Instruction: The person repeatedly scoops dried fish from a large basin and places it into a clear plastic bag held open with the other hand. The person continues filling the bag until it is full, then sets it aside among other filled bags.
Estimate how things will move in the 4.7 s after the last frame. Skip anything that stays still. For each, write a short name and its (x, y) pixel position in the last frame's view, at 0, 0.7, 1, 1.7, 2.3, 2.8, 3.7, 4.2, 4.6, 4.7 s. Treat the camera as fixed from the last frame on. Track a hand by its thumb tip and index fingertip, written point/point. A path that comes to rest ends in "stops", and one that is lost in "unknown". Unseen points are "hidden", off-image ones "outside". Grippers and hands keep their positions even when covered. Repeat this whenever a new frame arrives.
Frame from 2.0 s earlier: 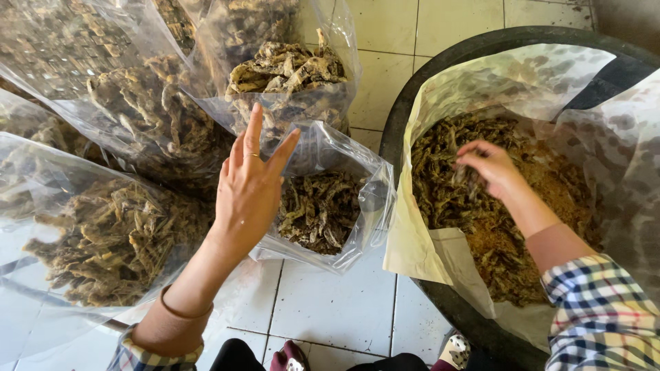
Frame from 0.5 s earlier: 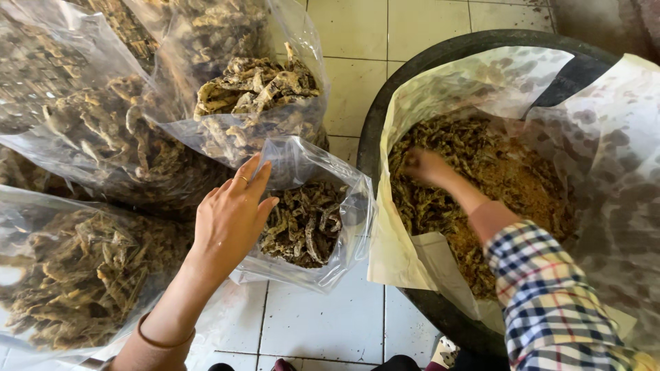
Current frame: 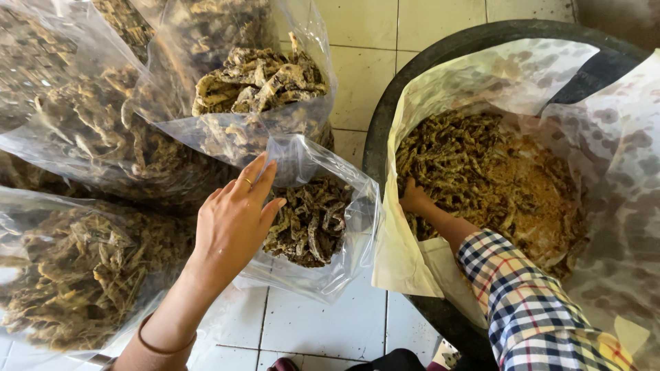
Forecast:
handful of dried fish: hidden hidden hidden hidden hidden hidden hidden (434, 149) (473, 133) (483, 119)
left hand: (279, 203)/(268, 165) (279, 203)/(268, 168) (280, 203)/(269, 166) (251, 205)/(264, 163) (253, 202)/(257, 162) (268, 199)/(261, 161) stops
right hand: (388, 201)/(411, 182) (392, 186)/(403, 177) (395, 187)/(403, 177) (420, 172)/(421, 143) (416, 135)/(417, 116) (406, 190)/(412, 154) (401, 191)/(392, 163) (433, 162)/(438, 137) (463, 143)/(466, 126) (475, 127)/(471, 103)

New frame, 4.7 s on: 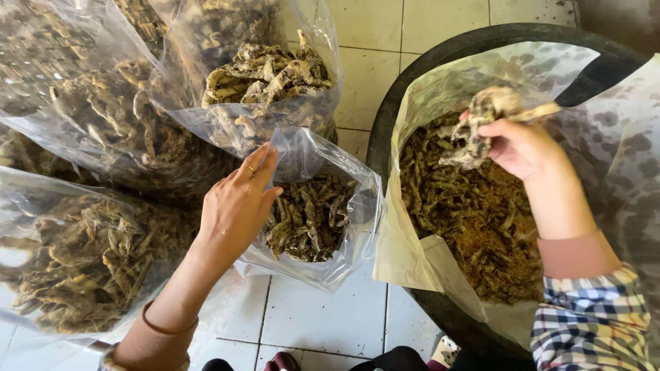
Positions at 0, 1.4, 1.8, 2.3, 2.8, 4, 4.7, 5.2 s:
clear plastic bag of dark dried fish: (309, 212) (314, 213) (323, 213) (323, 213) (318, 210) (309, 217) (301, 213) (297, 219)
left hand: (278, 191)/(272, 152) (286, 190)/(276, 151) (302, 203)/(287, 158) (311, 221)/(303, 179) (320, 248)/(317, 209) (274, 205)/(273, 170) (258, 232)/(218, 229) (184, 234)/(196, 233)
right hand: (479, 129)/(475, 106) (429, 198)/(434, 167) (426, 199)/(434, 173) (440, 228)/(430, 190) (441, 216)/(439, 186) (305, 234)/(306, 219) (338, 189)/(364, 152) (389, 149)/(406, 173)

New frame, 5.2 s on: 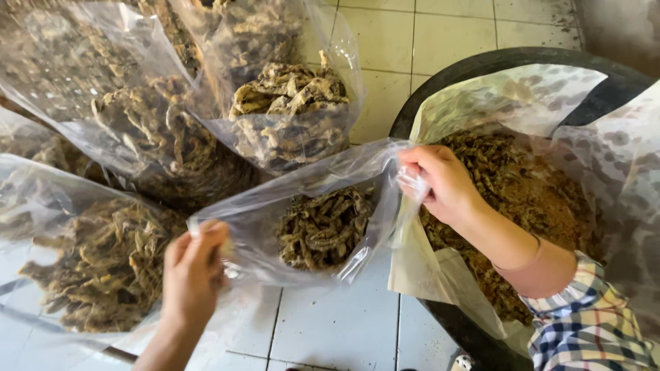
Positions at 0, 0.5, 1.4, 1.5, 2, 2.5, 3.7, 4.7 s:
clear plastic bag of dark dried fish: (320, 222) (334, 259) (312, 244) (317, 254) (333, 248) (328, 242) (328, 243) (343, 221)
left hand: (215, 235)/(225, 235) (274, 256)/(282, 258) (227, 241)/(234, 242) (198, 248)/(211, 252) (274, 252)/(269, 269) (251, 246)/(251, 262) (343, 327)/(329, 293) (370, 318)/(362, 288)
right hand: (407, 156)/(424, 178) (382, 213)/(393, 234) (393, 180)/(418, 208) (434, 180)/(461, 215) (394, 200)/(413, 220) (393, 191)/(415, 216) (356, 272)/(345, 253) (464, 167)/(469, 158)

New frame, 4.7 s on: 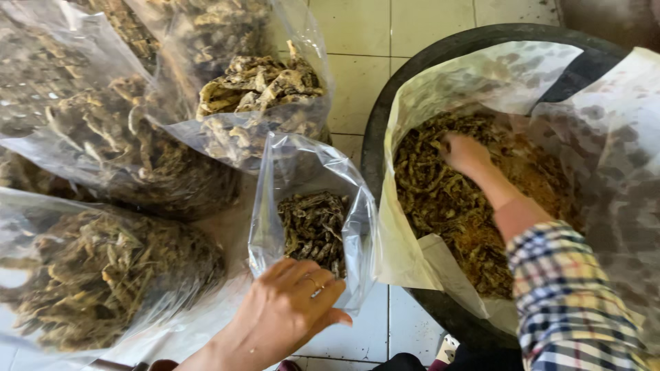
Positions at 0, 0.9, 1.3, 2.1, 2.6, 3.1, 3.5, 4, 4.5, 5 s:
clear plastic bag of dark dried fish: (312, 224) (326, 217) (326, 217) (309, 232) stops
left hand: (348, 319)/(338, 289) (385, 231)/(380, 214) (312, 229)/(307, 197) (243, 227)/(255, 186) (252, 222)/(262, 184) (252, 222)/(265, 182) (249, 224)/(262, 184) (251, 221)/(265, 186) (250, 224)/(266, 186) (248, 226)/(256, 191)
right hand: (441, 153)/(446, 144) (419, 190)/(440, 165) (433, 161)/(436, 154) (340, 219)/(332, 197) (430, 165)/(446, 149) (400, 178)/(406, 147) (397, 189)/(391, 169) (419, 215)/(381, 181) (419, 211)/(384, 187) (424, 181)/(423, 157)

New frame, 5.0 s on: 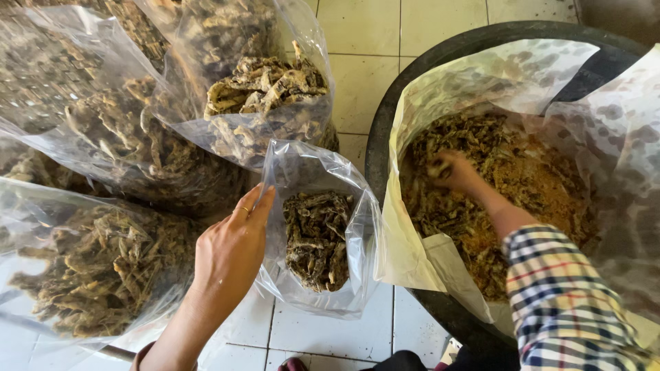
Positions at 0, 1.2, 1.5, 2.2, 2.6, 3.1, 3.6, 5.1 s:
clear plastic bag of dark dried fish: (318, 232) (312, 235) (313, 235) (314, 236) (314, 234) (318, 236) (321, 244) (329, 242)
handful of dried fish: (437, 168) (304, 247) hidden hidden hidden hidden hidden hidden
left hand: (256, 225)/(265, 191) (244, 231)/(253, 190) (248, 227)/(254, 191) (274, 226)/(261, 192) (282, 229)/(266, 192) (282, 249)/(265, 210) (273, 261)/(266, 222) (291, 270)/(285, 222)
right hand: (433, 185)/(432, 160) (326, 262)/(287, 253) (352, 183)/(348, 180) (412, 244)/(404, 227) (399, 244)/(388, 229) (406, 232)/(393, 218) (445, 216)/(442, 206) (458, 117)/(463, 113)

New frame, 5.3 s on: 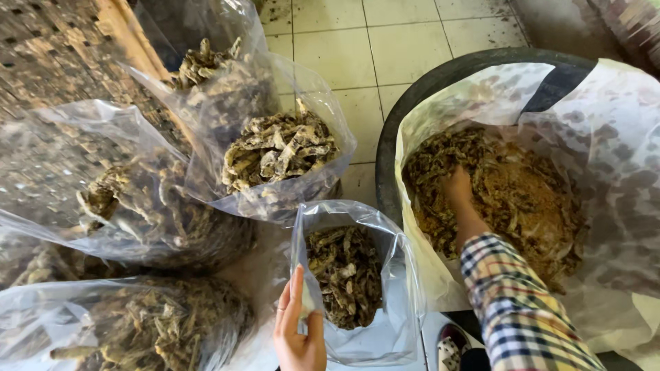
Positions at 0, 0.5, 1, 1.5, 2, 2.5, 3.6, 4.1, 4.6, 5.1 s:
handful of dried fish: hidden hidden (445, 177) (444, 196) (322, 269) hidden hidden hidden hidden hidden
handful of dried fish: hidden hidden hidden hidden hidden hidden hidden hidden (433, 227) (475, 198)
left hand: (312, 311)/(297, 269) (308, 262)/(314, 234) (301, 267)/(304, 235) (306, 268)/(307, 223) (293, 274)/(300, 225) (294, 273)/(306, 229) (307, 268)/(314, 223) (308, 267)/(313, 225) (305, 269)/(309, 225) (304, 268)/(308, 226)
right hand: (441, 169)/(454, 163) (399, 203)/(404, 173) (437, 184)/(450, 163) (453, 220)/(435, 173) (347, 309)/(306, 286) (388, 290)/(386, 280) (448, 207)/(491, 192) (435, 231)/(445, 206) (423, 232)/(425, 224) (481, 203)/(471, 180)

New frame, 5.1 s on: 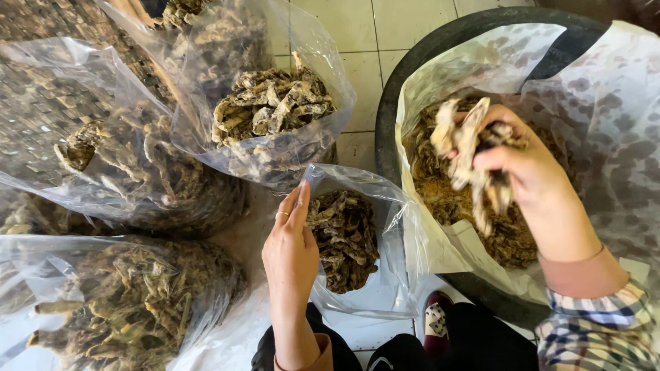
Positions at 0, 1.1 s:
right hand: (481, 160)/(472, 136) (447, 145)/(476, 142)

